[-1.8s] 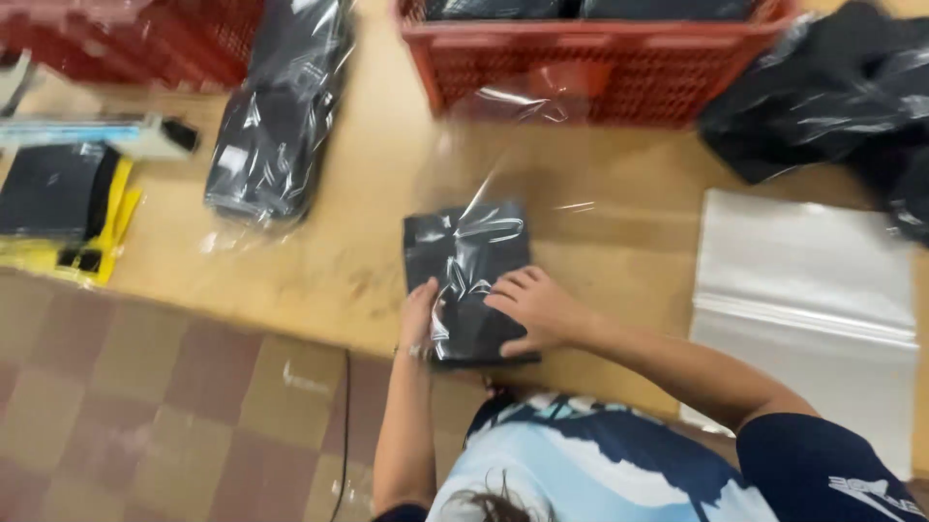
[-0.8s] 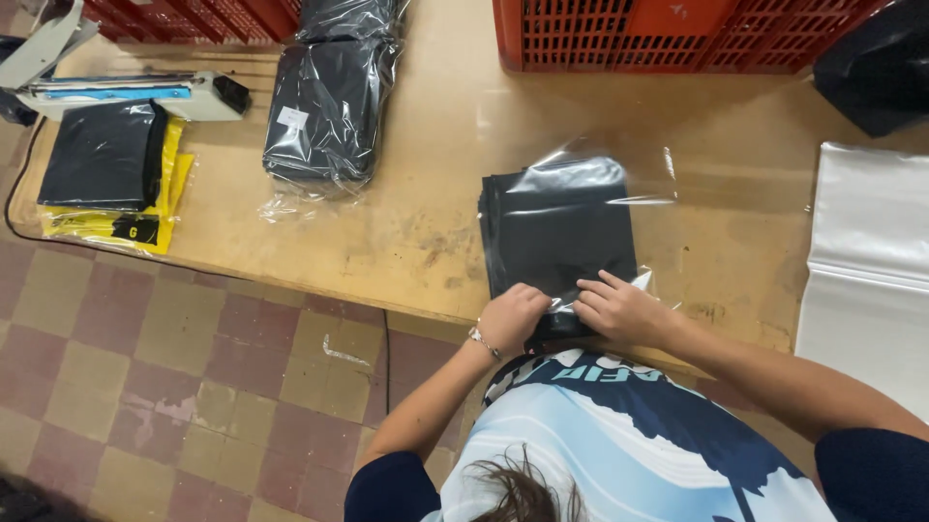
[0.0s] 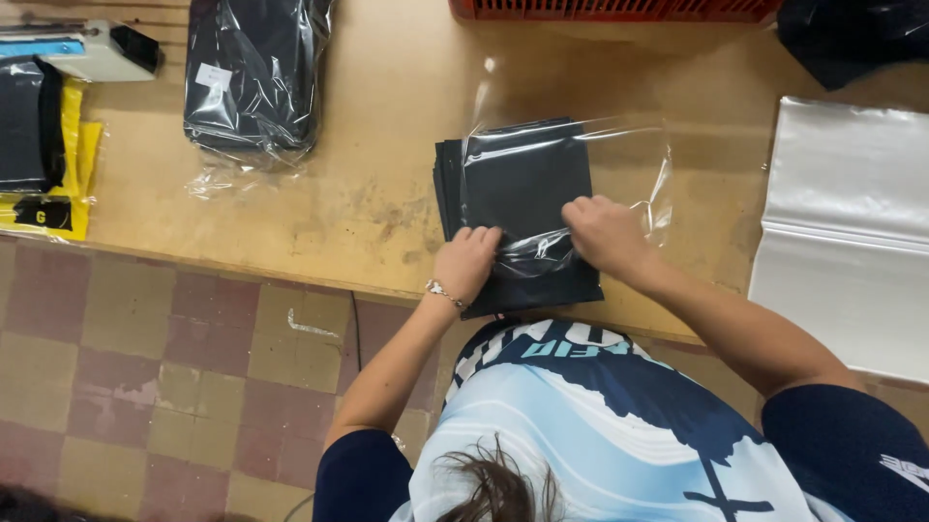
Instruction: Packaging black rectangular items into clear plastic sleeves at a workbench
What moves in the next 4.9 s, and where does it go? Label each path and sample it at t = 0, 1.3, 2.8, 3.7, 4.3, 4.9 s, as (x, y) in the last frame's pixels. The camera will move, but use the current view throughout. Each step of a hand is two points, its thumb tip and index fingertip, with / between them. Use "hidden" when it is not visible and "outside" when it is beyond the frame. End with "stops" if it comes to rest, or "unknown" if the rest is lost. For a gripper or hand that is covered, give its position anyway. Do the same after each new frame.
clear plastic sleeve: (559, 174) (494, 95) (493, 111) (496, 105) (516, 113) (511, 111)
left hand: (495, 249)/(493, 245) (418, 157)/(421, 153) (435, 168)/(439, 171) (450, 171)/(439, 184) (454, 187)/(437, 196) (430, 200)/(426, 205)
right hand: (576, 231)/(573, 223) (575, 129)/(557, 107) (524, 132)/(520, 138) (573, 133)/(572, 145) (557, 135)/(572, 153) (571, 138)/(578, 146)

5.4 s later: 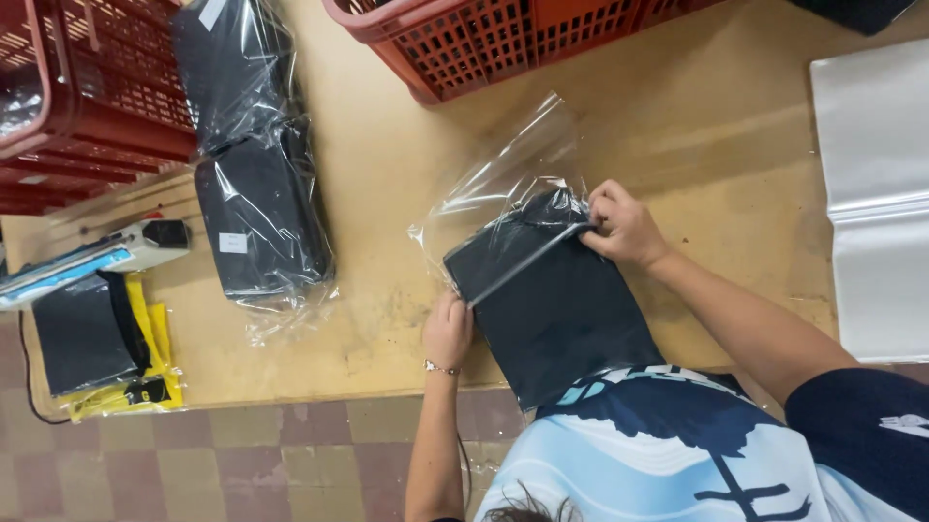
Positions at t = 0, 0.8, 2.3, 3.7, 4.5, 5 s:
clear plastic sleeve: (508, 199) (499, 197) (524, 197) (526, 205) (524, 202) (536, 215)
left hand: (468, 305)/(462, 313) (452, 293)/(447, 299) (482, 290)/(482, 276) (452, 295)/(451, 299) (473, 265)/(464, 253) (466, 283)/(468, 278)
right hand: (576, 233)/(599, 228) (568, 200)/(567, 200) (581, 220)/(579, 229) (596, 234)/(607, 232) (592, 239)/(590, 234) (584, 251)/(590, 250)

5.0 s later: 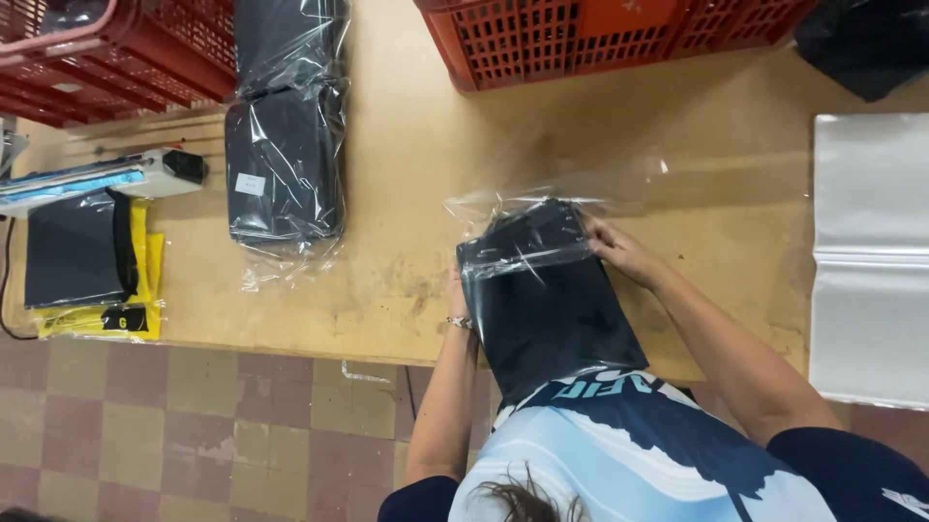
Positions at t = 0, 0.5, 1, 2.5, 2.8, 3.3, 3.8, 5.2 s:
stack of black plastic bags: (549, 297) (553, 294) (548, 280) (542, 244) (553, 178) (608, 214) stops
clear plastic sleeve: (540, 210) (544, 260) (547, 268) (541, 235) (544, 161) (597, 233) (600, 230) (618, 225)
small white label: hidden hidden hidden hidden hidden hidden outside (637, 240)
left hand: (462, 265)/(464, 261) (479, 289)/(485, 285) (463, 256)/(470, 267) (404, 270)/(412, 271) (399, 230)/(407, 243) (569, 356)/(565, 349) (601, 367)/(603, 371) (660, 367)/(657, 362)
right hand: (582, 242)/(587, 242) (601, 243)/(595, 253) (589, 229)/(599, 232) (688, 193)/(720, 211) (762, 50)/(777, 68) (819, 239)/(815, 227) outside (722, 303)/(705, 266)

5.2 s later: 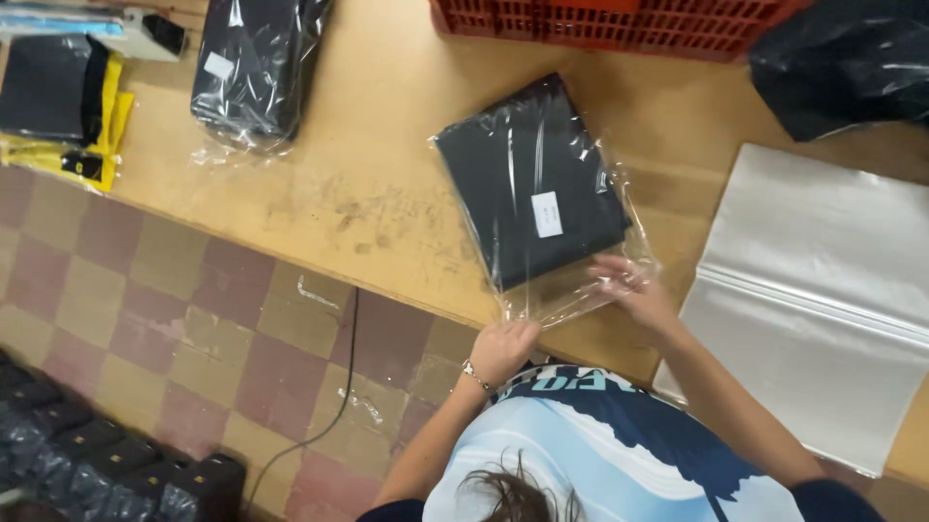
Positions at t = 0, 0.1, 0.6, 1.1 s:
stack of black plastic bags: (531, 181) (531, 181) (502, 176) (353, 92)
clear plastic sleeve: (541, 200) (542, 198) (519, 194) (364, 110)
small white label: (546, 215) (546, 215) (526, 213) (359, 132)
left hand: (536, 335)/(535, 330) (531, 332)/(530, 330) (478, 269)/(460, 262) (316, 178)/(312, 171)
right hand: (601, 290)/(601, 255) (645, 287)/(643, 277) (561, 229)/(575, 244) (383, 167)/(389, 152)

